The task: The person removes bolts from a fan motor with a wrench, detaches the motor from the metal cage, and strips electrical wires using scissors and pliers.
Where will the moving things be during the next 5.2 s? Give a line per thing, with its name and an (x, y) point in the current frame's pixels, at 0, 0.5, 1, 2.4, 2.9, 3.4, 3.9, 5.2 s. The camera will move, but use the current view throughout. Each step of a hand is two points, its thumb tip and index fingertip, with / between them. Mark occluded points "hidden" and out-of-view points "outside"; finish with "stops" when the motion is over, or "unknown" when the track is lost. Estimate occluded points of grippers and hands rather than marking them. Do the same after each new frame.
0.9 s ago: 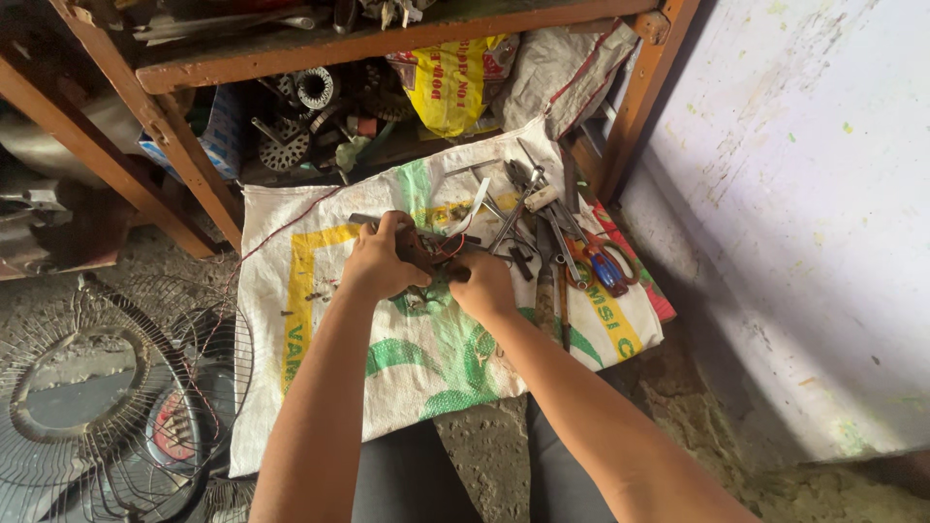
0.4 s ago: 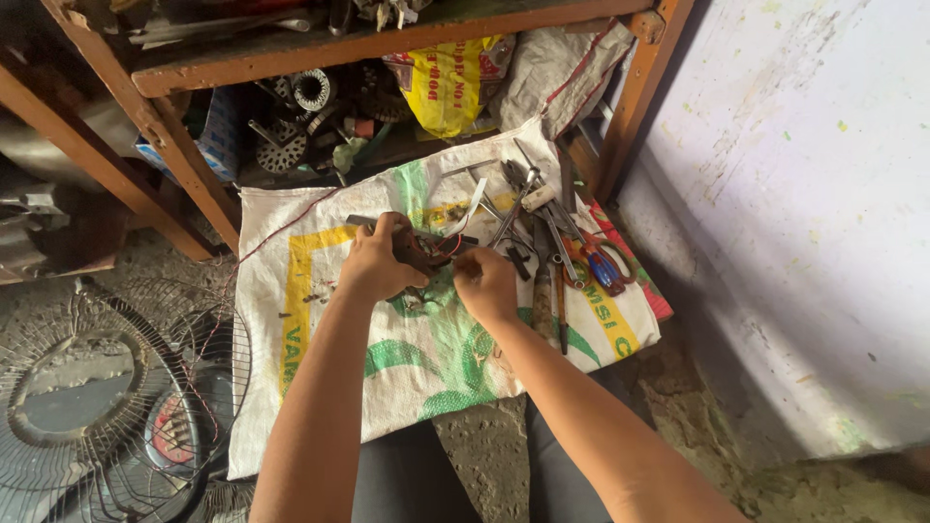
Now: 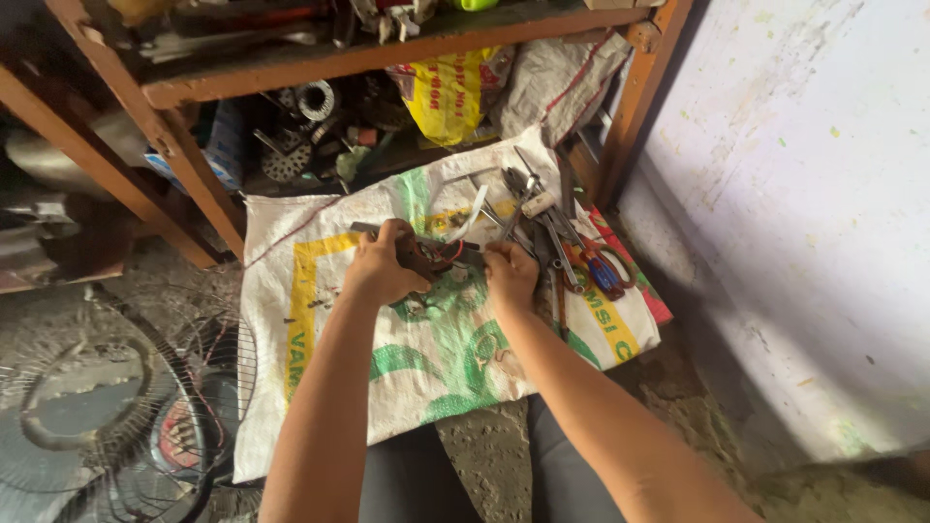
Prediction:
left hand: (426, 292)/(404, 227) (428, 294)/(408, 229) (430, 293)/(410, 228) (435, 290)/(420, 227) (441, 284)/(432, 227) (439, 278)/(424, 226) (454, 259)/(437, 227) (350, 298)/(354, 287)
right hand: (484, 255)/(483, 251) (440, 279)/(443, 262) (459, 251)/(459, 243) (451, 270)/(450, 265) (454, 273)/(451, 266) (478, 279)/(466, 270) (475, 243)/(476, 233) (470, 239)/(474, 245)

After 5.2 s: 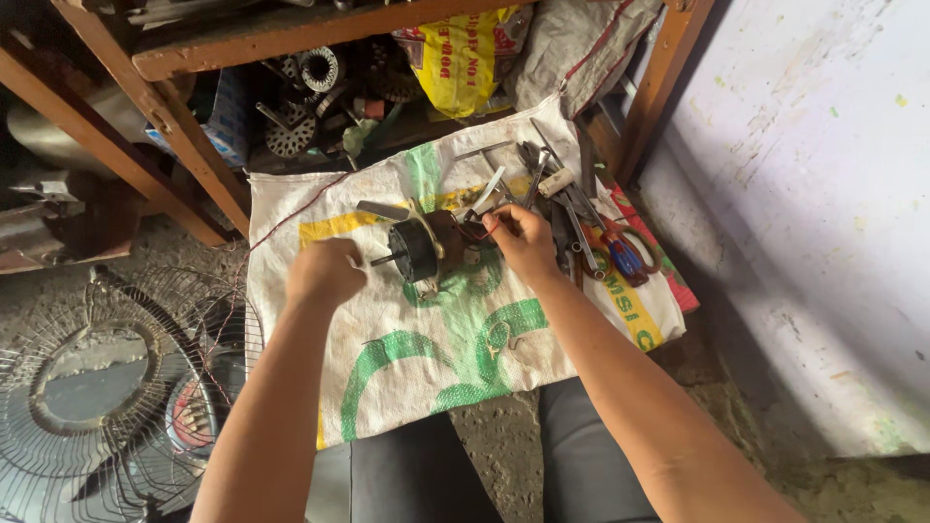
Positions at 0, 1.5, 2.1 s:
dark metal fan motor with wires: (427, 244) (447, 238) (431, 241)
left hand: (359, 282)/(363, 271) (460, 277)/(428, 212) (444, 271)/(400, 219)
right hand: (485, 221)/(489, 227) (488, 241)/(485, 234) (504, 238)/(499, 221)

